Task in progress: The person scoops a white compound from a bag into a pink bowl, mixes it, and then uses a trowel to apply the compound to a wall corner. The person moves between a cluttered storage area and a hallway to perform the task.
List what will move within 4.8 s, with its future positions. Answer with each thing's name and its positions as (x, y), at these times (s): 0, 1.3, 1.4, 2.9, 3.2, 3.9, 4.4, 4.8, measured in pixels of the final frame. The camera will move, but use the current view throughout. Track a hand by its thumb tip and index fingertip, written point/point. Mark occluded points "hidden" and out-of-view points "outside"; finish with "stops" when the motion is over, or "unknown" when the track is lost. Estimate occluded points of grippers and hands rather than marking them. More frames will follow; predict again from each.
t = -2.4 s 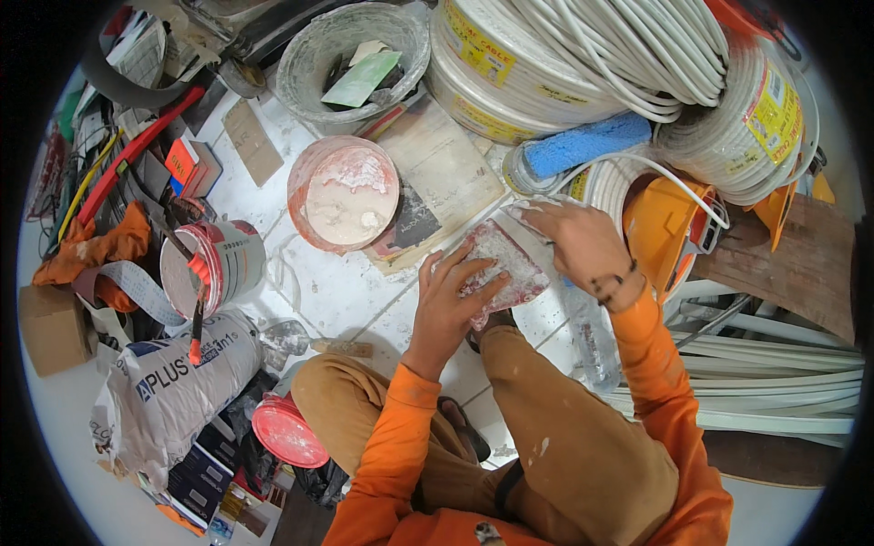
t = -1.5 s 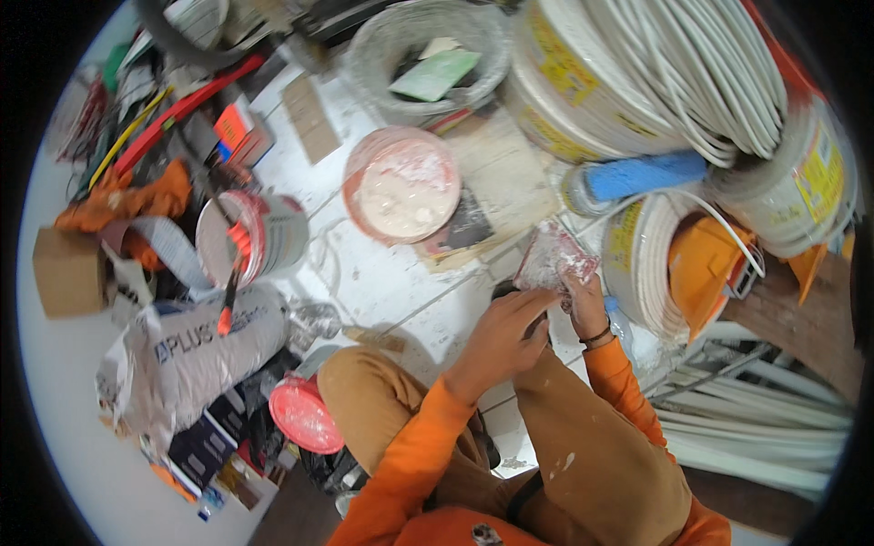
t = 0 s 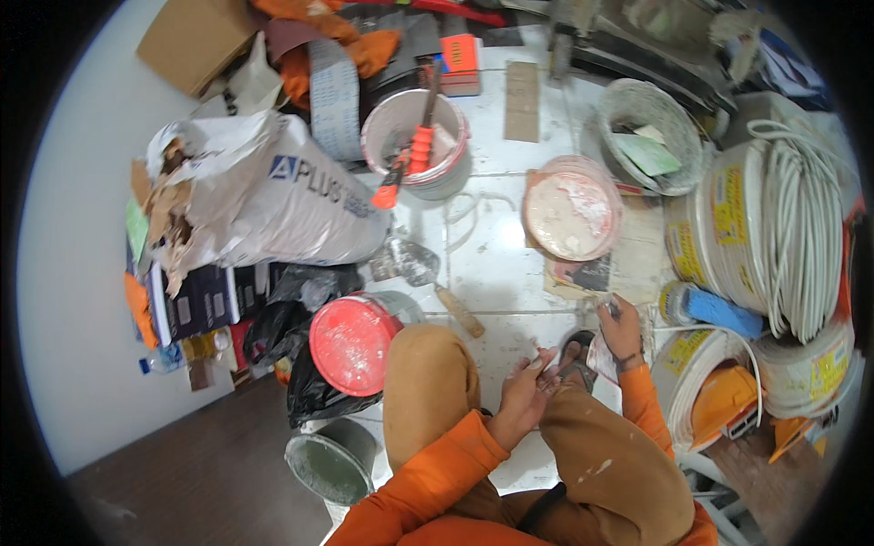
pink bowl of white compound: (572, 209) (626, 259) (624, 256) (229, 455) (260, 401) (183, 536) hidden hidden
red plastic scraper: (544, 366) hidden hidden (555, 298) (552, 306) (664, 378) (643, 538) outside
small gray sandpaper piece: (612, 308) (632, 327) stops
left hand: (541, 354)/(542, 351) (591, 246)/(541, 219) (586, 245)/(543, 218) (233, 545)/(217, 507) (229, 495)/(221, 467) unknown
right hand: (601, 304)/(604, 297) (698, 288)/(693, 267) (700, 285)/(694, 265) (521, 271)/(527, 275) (519, 277)/(542, 279) (638, 342)/(653, 343) (640, 512)/(670, 482) (652, 539)/(675, 516)

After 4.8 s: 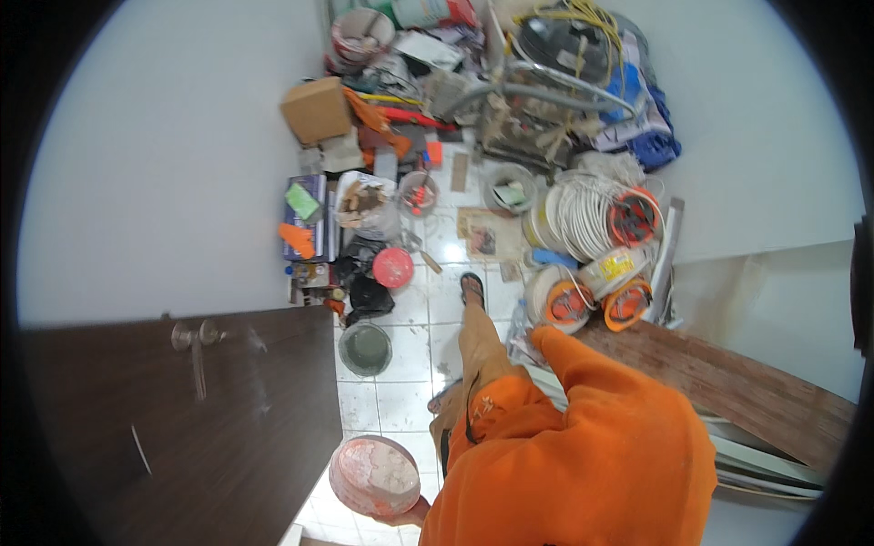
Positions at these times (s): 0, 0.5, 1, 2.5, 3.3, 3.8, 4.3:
pink bowl of white compound: (374, 475) (361, 533) outside outside (167, 542) (153, 515) (144, 490)
red plastic scraper: (527, 345) (415, 351) (332, 414) (258, 512) (209, 477) (189, 468) (189, 458)
left hand: (354, 496)/(345, 472) outside/(358, 545) outside outside outside (151, 526)/(150, 518) (138, 497)/(141, 492)
right hand: (522, 325)/(536, 327) (395, 350)/(403, 332) (321, 427)/(324, 419) (265, 517)/(258, 505) (197, 469)/(205, 470) (179, 461)/(186, 454) (179, 447)/(191, 450)

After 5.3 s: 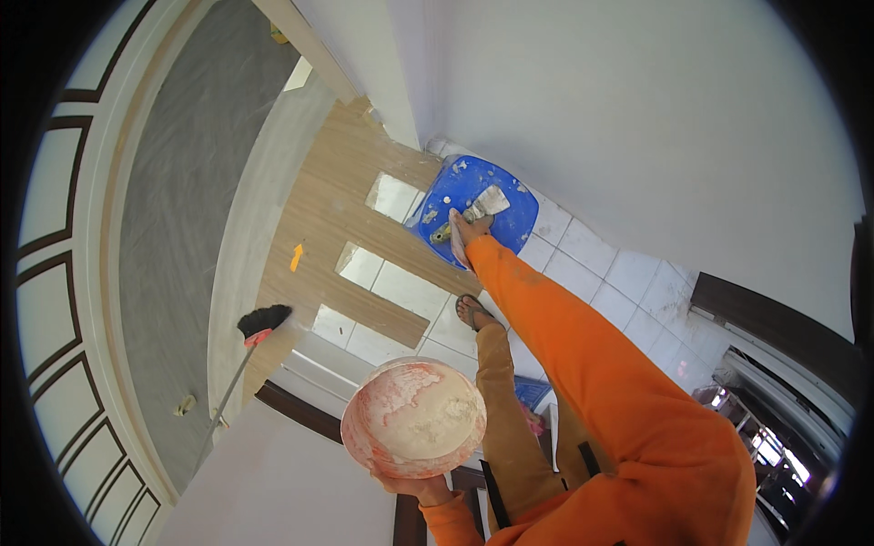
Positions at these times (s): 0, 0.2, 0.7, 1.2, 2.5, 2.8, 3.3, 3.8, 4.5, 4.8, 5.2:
pink bowl of white compound: (414, 418) (419, 412) (460, 383) (487, 290) (411, 235) (448, 214) (437, 216) (457, 196) stops
red plastic scraper: (459, 243) (459, 250) (490, 277) (564, 319) (522, 297) (532, 320) (514, 326) (522, 291) (528, 312) (524, 318) (534, 313)
metal putty knife: (478, 210) (478, 210) (478, 210) (478, 210) (525, 226) (541, 241) (527, 243) (556, 225) (566, 244) (566, 248) (573, 255)
left hand: (370, 463)/(369, 426) (372, 455)/(374, 417) (411, 421)/(404, 388) (435, 313)/(431, 288) (351, 239)/(363, 230) (397, 207)/(394, 205) (388, 220)/(388, 218) (412, 239)/(395, 230) unknown
right hand: (451, 213)/(467, 226) (447, 220)/(467, 218) (490, 234)/(495, 241) (559, 290)/(554, 296) (515, 247)/(509, 250) (528, 272)/(522, 273) (508, 269)/(503, 263) (532, 242)/(524, 239) (551, 248)/(540, 248) (547, 252)/(539, 256) (554, 253)/(542, 258)

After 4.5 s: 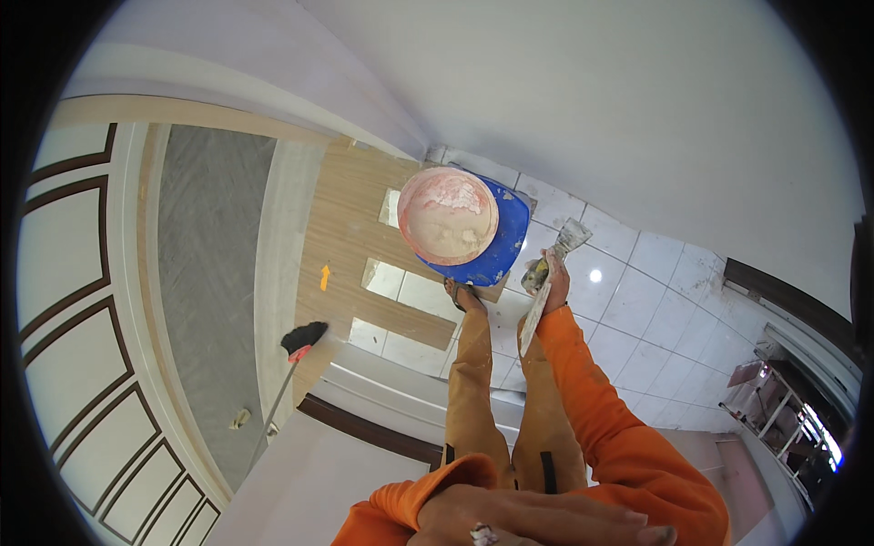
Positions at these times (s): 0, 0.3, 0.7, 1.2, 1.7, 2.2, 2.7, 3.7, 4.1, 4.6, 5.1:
red plastic scraper: (534, 317) (528, 324) (532, 321) (425, 309) (383, 279) (402, 250) (403, 249) (404, 261) (421, 251) (423, 257) (431, 255)
metal putty knife: (557, 251) (554, 257) (555, 268) (514, 263) (472, 231) (447, 214) (435, 222) (476, 224) (458, 238) (473, 242) (471, 245)
left hand: outside outside/(490, 541) (520, 388)/(512, 343) (402, 330)/(405, 326) (363, 279)/(374, 266) (387, 258)/(400, 240) (385, 255)/(400, 235) (390, 259)/(396, 251) (399, 247)/(407, 239) stops
right hand: (552, 251)/(542, 251) (546, 257)/(540, 260) (550, 259)/(538, 265) (495, 274)/(496, 270) (498, 250)/(499, 228) (479, 211)/(477, 209) (461, 225)/(455, 215) (504, 239)/(501, 231) (498, 255)/(479, 240) (512, 258)/(488, 246) (500, 266)/(487, 250)

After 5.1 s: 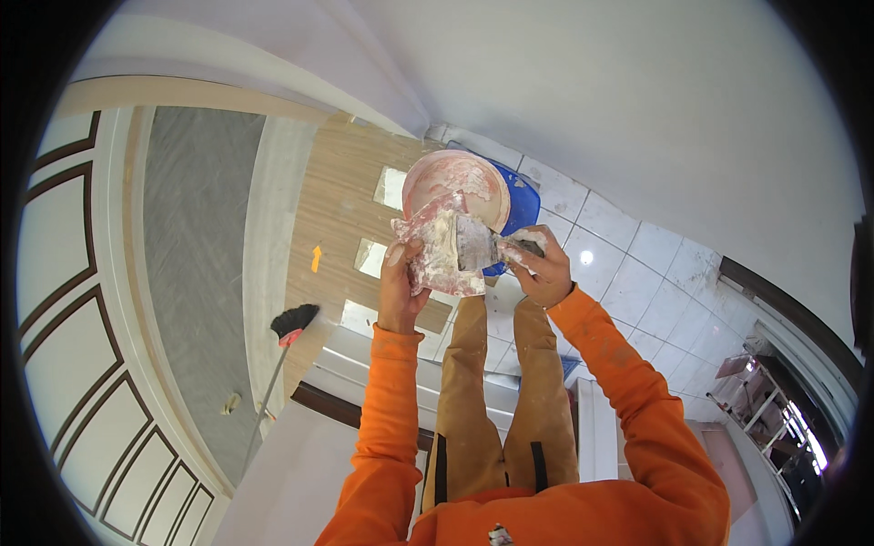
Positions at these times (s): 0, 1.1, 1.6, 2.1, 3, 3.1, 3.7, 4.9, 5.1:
pink bowl of white compound: (456, 192) (459, 202) (545, 236) (593, 238) (695, 458) (695, 458) (695, 458) hidden hidden
red plastic scraper: (440, 248) (420, 276) (405, 293) (440, 310) (410, 505) (418, 545) hidden hidden hidden
metal putty knife: (493, 246) (403, 242) (420, 282) (446, 299) (272, 356) (227, 406) hidden hidden hidden
left hand: (411, 240)/(416, 233) (393, 272)/(400, 263) (382, 295)/(385, 279) (426, 313)/(422, 300) (309, 528)/(330, 447) outside/(321, 489) unknown
right hand: (514, 261)/(503, 245) (509, 222)/(515, 212) (582, 275)/(582, 263) (599, 268)/(594, 266) (568, 427)/(502, 379) (576, 468)/(500, 430) unknown

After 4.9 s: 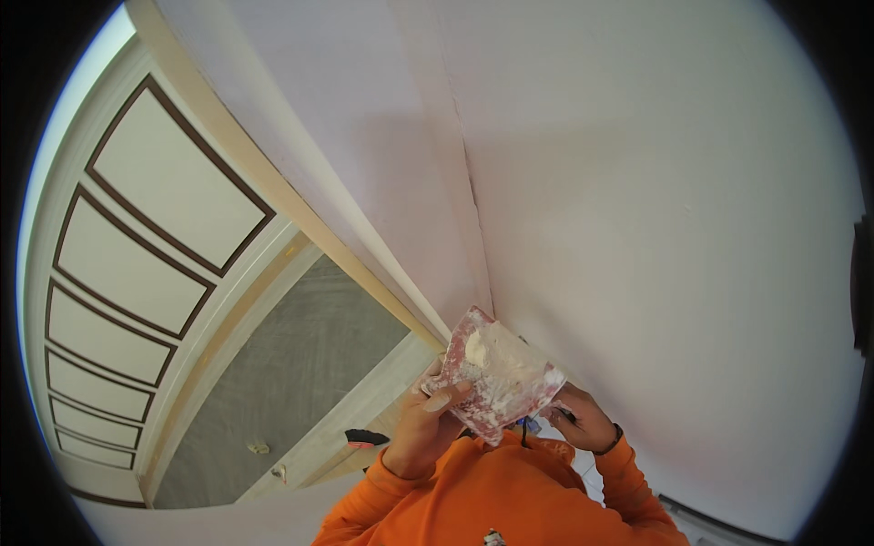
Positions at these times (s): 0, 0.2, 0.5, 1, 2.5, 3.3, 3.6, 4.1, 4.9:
red plastic scraper: (497, 374) (496, 373) (489, 374) (462, 379) (409, 361) (508, 368) (515, 380) (516, 387) (528, 378)
metal putty knife: (557, 407) (532, 427) (521, 327) (568, 390) (561, 265) (656, 373) (659, 386) (667, 382) (684, 392)
left hand: (463, 384)/(470, 356) (471, 385)/(472, 348) (469, 389)/(467, 352) (421, 387)/(445, 352) (378, 389)/(386, 331) (482, 411)/(481, 326) (479, 426)/(491, 335) (467, 417)/(494, 332) (485, 417)/(516, 321)
right hand: (548, 421)/(542, 409) (517, 434)/(510, 402) (507, 426)/(504, 393) (564, 443)/(579, 424) (545, 336)/(593, 255) (691, 418)/(690, 371) (698, 432)/(695, 389) (695, 423)/(695, 387) (701, 435)/(714, 400)

